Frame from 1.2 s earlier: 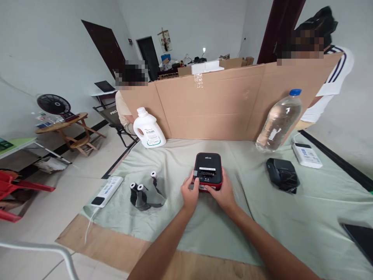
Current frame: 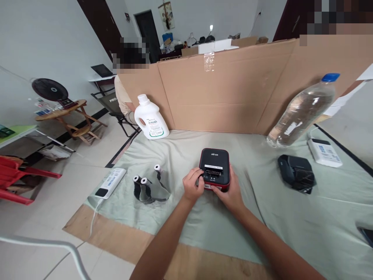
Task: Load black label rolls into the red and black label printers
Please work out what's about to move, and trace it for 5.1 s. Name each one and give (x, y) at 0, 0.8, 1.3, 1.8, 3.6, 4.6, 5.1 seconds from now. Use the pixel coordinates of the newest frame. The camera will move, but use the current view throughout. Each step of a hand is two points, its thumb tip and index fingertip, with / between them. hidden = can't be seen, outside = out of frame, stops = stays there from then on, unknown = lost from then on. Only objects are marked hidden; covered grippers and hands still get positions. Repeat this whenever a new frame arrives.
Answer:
thin black label roll with dark core: hidden hidden (210, 165) (126, 166) (125, 185) stops
black label roll with white end: (138, 185) (138, 185) (138, 185) hidden (192, 174) (212, 172) hidden
right hand: (211, 185)/(230, 164) (215, 160)/(211, 162) (212, 156)/(210, 153) (124, 163)/(124, 159) (190, 174)/(188, 171) (223, 148)/(220, 146) (221, 166)/(228, 148)

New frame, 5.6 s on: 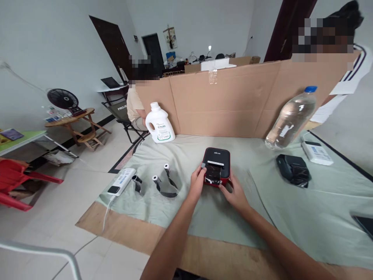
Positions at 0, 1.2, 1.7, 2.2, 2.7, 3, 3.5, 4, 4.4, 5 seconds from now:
red and black label printer: (216, 166) (164, 148) stops
small black label printer: (293, 170) (293, 170) (293, 170) (227, 164) (216, 167) (217, 167) (217, 166) (217, 166) (217, 165) (216, 162)
right hand: (220, 183)/(225, 166) (199, 156)/(201, 144) (279, 162)/(299, 155) (221, 161)/(230, 154) (220, 155)/(224, 151) (227, 162)/(224, 158) (225, 162)/(222, 160) (226, 162)/(222, 157) (220, 157)/(216, 152) (221, 146)/(222, 152)

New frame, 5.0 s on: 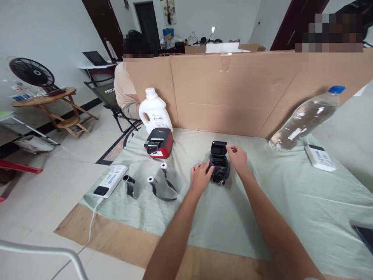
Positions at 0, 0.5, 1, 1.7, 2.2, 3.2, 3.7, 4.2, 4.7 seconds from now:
small black label printer: (219, 163) (217, 164) (213, 163) (208, 165) (208, 166) (216, 159) (220, 162) stops
black label roll with white end: (152, 184) (152, 184) (152, 184) hidden hidden (174, 167) (218, 163) stops
black label roll with crinkled tail: (219, 164) (219, 161) (149, 170) (130, 178) (137, 183) stops
right hand: (226, 146)/(225, 152) (221, 160)/(221, 157) (145, 163)/(148, 159) (121, 170)/(134, 172) (131, 180)/(138, 176) (181, 162)/(178, 160) (220, 155)/(217, 153) (220, 154)/(217, 152) (221, 152)/(221, 145)

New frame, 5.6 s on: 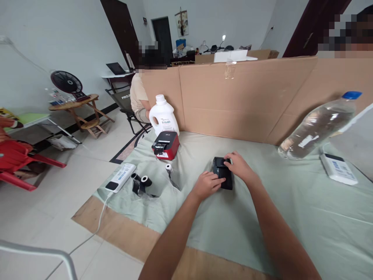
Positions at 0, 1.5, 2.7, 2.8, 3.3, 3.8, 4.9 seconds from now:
red and black label printer: (166, 145) (166, 145) (168, 144) (175, 142) (223, 165) (225, 170) (226, 169)
small black label printer: (222, 171) (307, 177) (311, 182) stops
left hand: (221, 182)/(225, 180) (232, 201)/(237, 190) (160, 143)/(159, 139) (165, 140)/(164, 136) (212, 171)/(209, 161) (214, 175)/(211, 164) (213, 180)/(218, 174)
right hand: (225, 162)/(223, 160) (297, 173)/(311, 165) (168, 155)/(174, 139) (176, 153)/(182, 138) (224, 183)/(239, 163) (227, 186)/(240, 167) (226, 165)/(222, 166)

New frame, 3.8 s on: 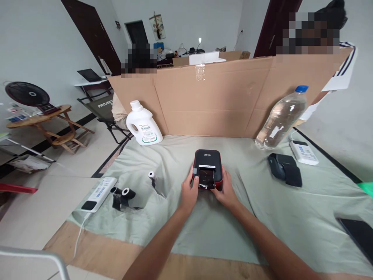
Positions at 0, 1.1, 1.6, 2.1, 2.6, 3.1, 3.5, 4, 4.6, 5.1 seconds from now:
red and black label printer: (207, 169) (207, 170) (201, 172) (202, 166) (201, 164) (201, 162) (205, 169) stops
black label roll with white end: hidden (207, 171) (196, 155) (136, 182) stops
black label roll with white end: (152, 178) (152, 178) (152, 178) (154, 175) (156, 172) (156, 170) (209, 154) (207, 165) (208, 173) hidden
left hand: (196, 175)/(193, 165) (195, 181)/(200, 174) (190, 177)/(187, 165) (193, 177)/(190, 164) (197, 178)/(193, 165) (194, 179)/(196, 169) (191, 180)/(194, 168) (198, 184)/(198, 171) (201, 183)/(204, 183) (201, 184)/(203, 182)
right hand: (210, 184)/(220, 164) (207, 164)/(205, 165) (190, 152)/(190, 151) (129, 183)/(131, 177) (150, 163)/(152, 160) (159, 171)/(158, 167) (207, 154)/(204, 156) (208, 163)/(208, 160) (219, 143)/(218, 145) (219, 167)/(222, 152)

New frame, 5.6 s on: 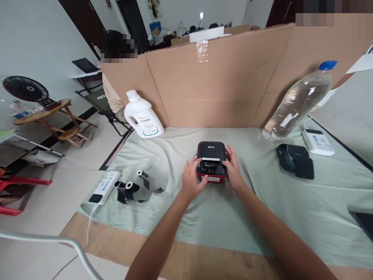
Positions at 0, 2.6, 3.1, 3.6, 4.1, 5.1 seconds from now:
red and black label printer: (212, 161) (152, 146) stops
small black label printer: (294, 160) (294, 160) (294, 160) (287, 157) (211, 156) (213, 161)
left hand: (206, 174)/(201, 160) (139, 149)/(143, 146) (137, 162)/(140, 149) (220, 220)/(227, 201) (220, 228)/(227, 203) (200, 164)/(204, 154)

